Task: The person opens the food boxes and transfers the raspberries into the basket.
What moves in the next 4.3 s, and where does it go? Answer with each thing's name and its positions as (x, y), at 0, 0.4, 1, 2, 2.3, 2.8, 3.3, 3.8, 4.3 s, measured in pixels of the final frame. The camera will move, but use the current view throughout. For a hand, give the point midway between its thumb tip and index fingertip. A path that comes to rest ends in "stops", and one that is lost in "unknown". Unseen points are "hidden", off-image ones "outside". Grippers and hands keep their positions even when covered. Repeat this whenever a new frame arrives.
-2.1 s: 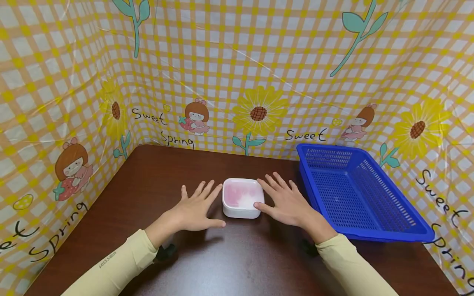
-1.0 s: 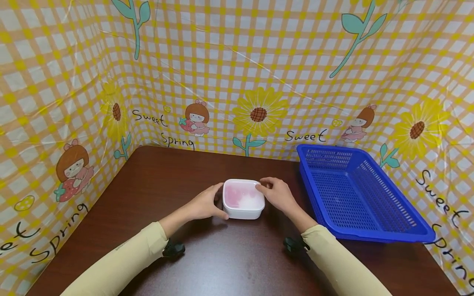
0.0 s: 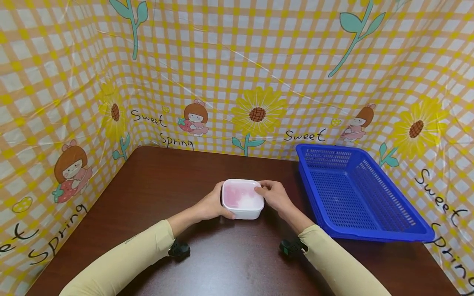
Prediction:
right hand: (267, 185) (268, 186) (268, 185) (269, 181) (270, 180) (269, 180) (270, 179) (271, 178) (273, 175)

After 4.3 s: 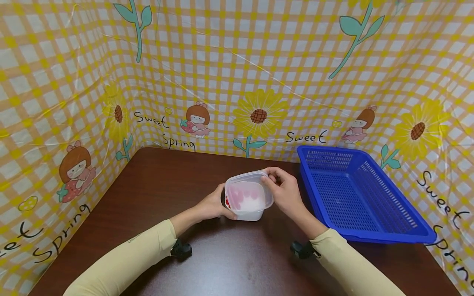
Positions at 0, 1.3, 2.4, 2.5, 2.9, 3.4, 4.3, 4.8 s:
translucent plastic lid: (249, 191) (243, 170) stops
right hand: (274, 176) (266, 164) (268, 178) (269, 179) (270, 181) (271, 181) (268, 172) (263, 173)

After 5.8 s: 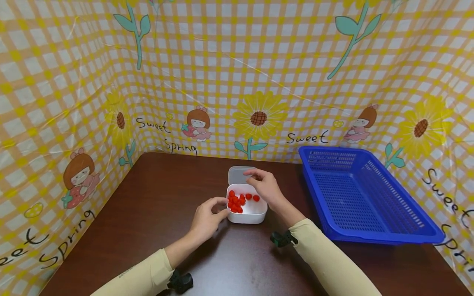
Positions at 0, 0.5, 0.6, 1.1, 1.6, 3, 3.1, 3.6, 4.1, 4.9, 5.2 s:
right hand: (258, 177) (256, 179) (256, 179) (249, 184) (246, 190) (248, 196) stops

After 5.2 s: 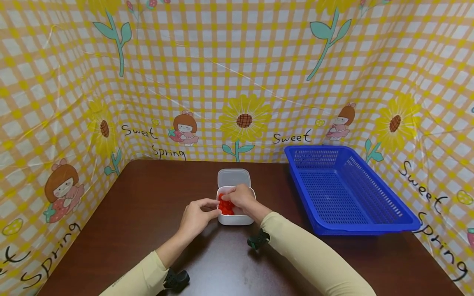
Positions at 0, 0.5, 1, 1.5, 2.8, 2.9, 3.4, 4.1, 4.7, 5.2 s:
red raspberry: hidden hidden (225, 195) (230, 185) (279, 149) (283, 148) (297, 147) (313, 159) (317, 168) (312, 177)
right hand: (236, 197) (236, 196) (236, 192) (245, 186) (293, 151) (296, 149) (311, 147) (326, 163) (333, 168) (321, 165)

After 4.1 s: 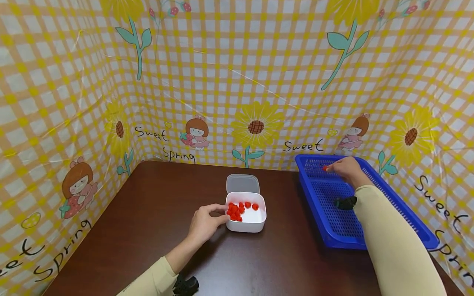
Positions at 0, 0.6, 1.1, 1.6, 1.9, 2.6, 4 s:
red raspberry: (325, 168) (329, 177) (323, 186) stops
right hand: (338, 172) (345, 178) (333, 175) (308, 165) (289, 167) (267, 177) (243, 199)

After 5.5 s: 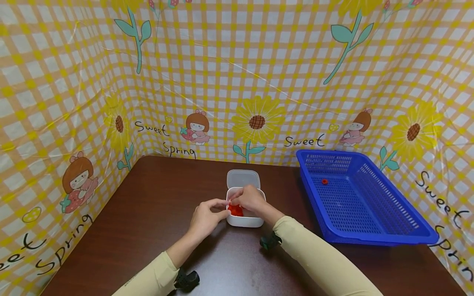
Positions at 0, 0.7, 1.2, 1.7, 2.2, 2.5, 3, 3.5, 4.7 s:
red raspberry: hidden hidden hidden hidden (232, 199) (234, 193) (239, 184) (248, 176) (291, 155)
right hand: (243, 201) (245, 204) (245, 204) (244, 201) (246, 196) (248, 191) (253, 183) (260, 174) (304, 154)

